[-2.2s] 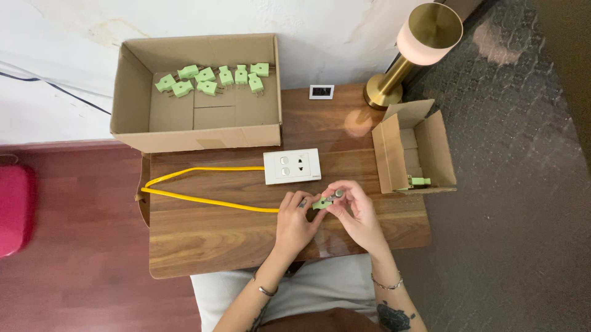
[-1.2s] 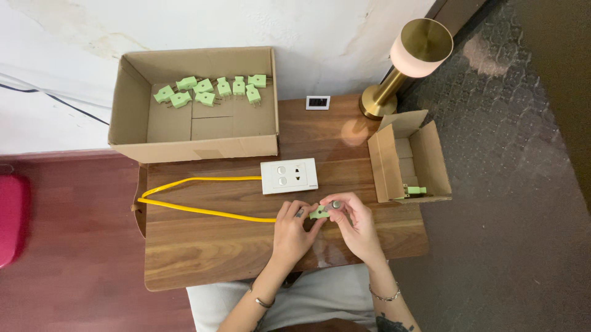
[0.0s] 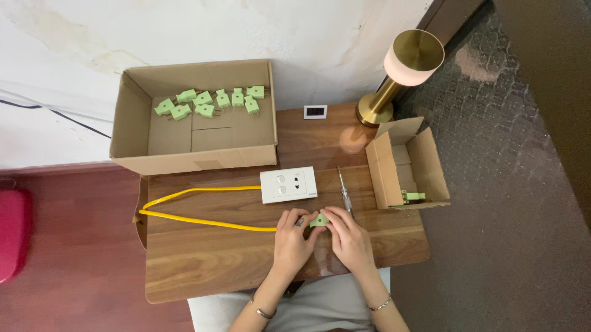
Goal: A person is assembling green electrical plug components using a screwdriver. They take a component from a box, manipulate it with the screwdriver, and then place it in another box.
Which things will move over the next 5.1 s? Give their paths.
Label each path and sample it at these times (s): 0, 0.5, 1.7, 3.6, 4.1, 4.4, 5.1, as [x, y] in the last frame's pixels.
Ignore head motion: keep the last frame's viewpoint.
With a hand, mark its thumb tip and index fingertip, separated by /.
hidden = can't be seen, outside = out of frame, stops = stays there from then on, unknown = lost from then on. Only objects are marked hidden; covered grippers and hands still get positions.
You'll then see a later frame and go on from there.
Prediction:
left hand: [320, 226]/[314, 214] [311, 237]/[304, 220] outside [313, 281]/[311, 279] [314, 225]/[314, 210] [315, 227]/[314, 212] [313, 238]/[312, 222]

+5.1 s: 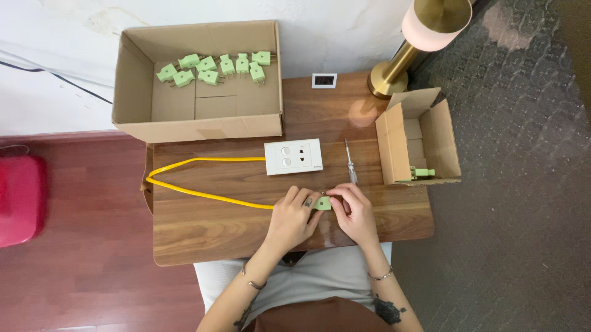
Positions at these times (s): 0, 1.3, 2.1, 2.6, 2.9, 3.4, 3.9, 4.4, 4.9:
green plug cover: [322, 203] [322, 200] [321, 200] [333, 187] [335, 181] [330, 184] stops
left hand: [317, 212]/[316, 196] [305, 201]/[304, 199] [303, 200]/[302, 203] stops
right hand: [329, 197]/[325, 192] [320, 207]/[320, 189] [319, 206]/[321, 193] [330, 193]/[335, 179] [330, 187]/[339, 175] [334, 187]/[329, 175] [332, 187]/[326, 177] [332, 188]/[325, 182] [332, 188]/[325, 184]

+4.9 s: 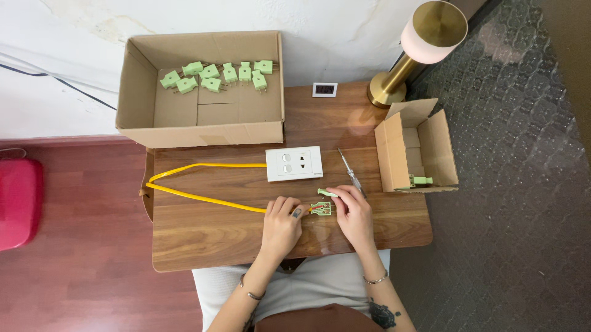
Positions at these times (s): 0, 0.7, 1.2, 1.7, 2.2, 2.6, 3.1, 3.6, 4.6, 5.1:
green plug cover: [328, 193] [333, 181] stops
brass plug prong: [331, 206] [331, 206] [331, 206] [330, 205] [330, 205] [332, 199] [333, 194] stops
brass plug prong: [331, 212] [331, 212] [331, 212] [331, 212] [331, 212] [331, 212] [331, 212] [331, 213] [330, 209] [334, 199]
right hand: [331, 195]/[325, 190] [338, 193]/[328, 184] [336, 193]/[329, 189] [333, 205]/[332, 204] [333, 205]/[331, 205] [337, 200]/[336, 201] [339, 197]/[337, 195] [332, 213]/[331, 211] [331, 211]/[330, 210] [339, 202]/[336, 201]

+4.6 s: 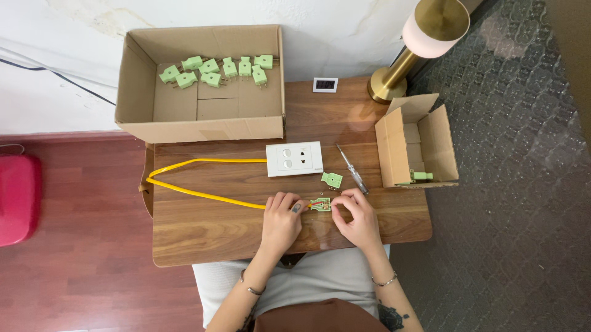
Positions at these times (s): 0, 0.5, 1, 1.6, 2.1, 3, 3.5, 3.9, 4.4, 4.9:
brass plug prong: [331, 205] [334, 195] [333, 193] [333, 192] [333, 192] [333, 193] [334, 193] [334, 197] [330, 207] [330, 207]
left hand: [304, 204]/[304, 204] [305, 204]/[304, 204] [305, 203]/[303, 205] [301, 202]/[301, 202] [295, 181]/[295, 182] [316, 202]/[312, 194] [320, 209]/[316, 198] stops
right hand: [331, 207]/[330, 205] [339, 197]/[337, 196] [335, 200]/[332, 195] [323, 208]/[324, 196] [323, 208]/[324, 196] [332, 201]/[329, 194] [338, 195]/[337, 193] [337, 197]/[337, 197] [331, 204]/[331, 206] [330, 204]/[331, 205]

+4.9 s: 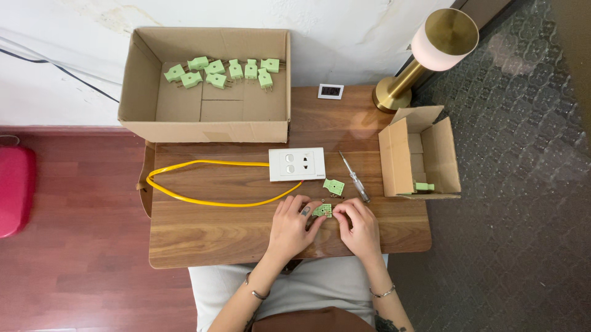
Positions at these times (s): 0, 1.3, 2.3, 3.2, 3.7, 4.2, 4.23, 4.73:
green plug cover: [334, 186] [334, 186] [332, 187] [334, 190] [337, 191] [324, 211] stops
brass plug prong: [336, 196] [332, 207] [333, 208] [333, 208] [333, 208] hidden hidden hidden
right hand: [332, 212]/[332, 213] [335, 204]/[333, 204] [331, 194]/[332, 184] [335, 190]/[335, 182] [333, 199]/[338, 185] [323, 218]/[324, 202] stops

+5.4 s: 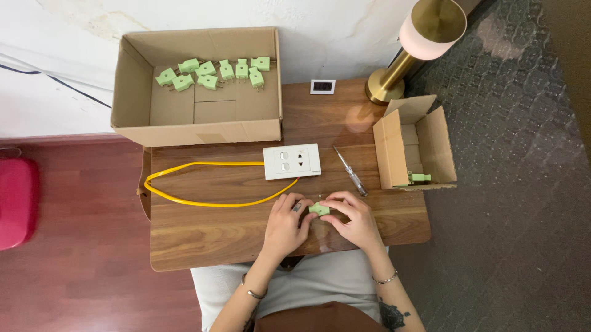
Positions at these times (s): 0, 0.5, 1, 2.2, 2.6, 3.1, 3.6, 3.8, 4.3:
left hand: [312, 212]/[309, 204] [305, 210]/[306, 207] [305, 212]/[308, 208] [314, 194]/[311, 197] [313, 193]/[312, 197] [315, 208]/[309, 207] [315, 214]/[310, 213] stops
right hand: [319, 214]/[318, 201] [423, 327]/[404, 325] outside [320, 218]/[323, 206] [320, 217]/[323, 205] stops

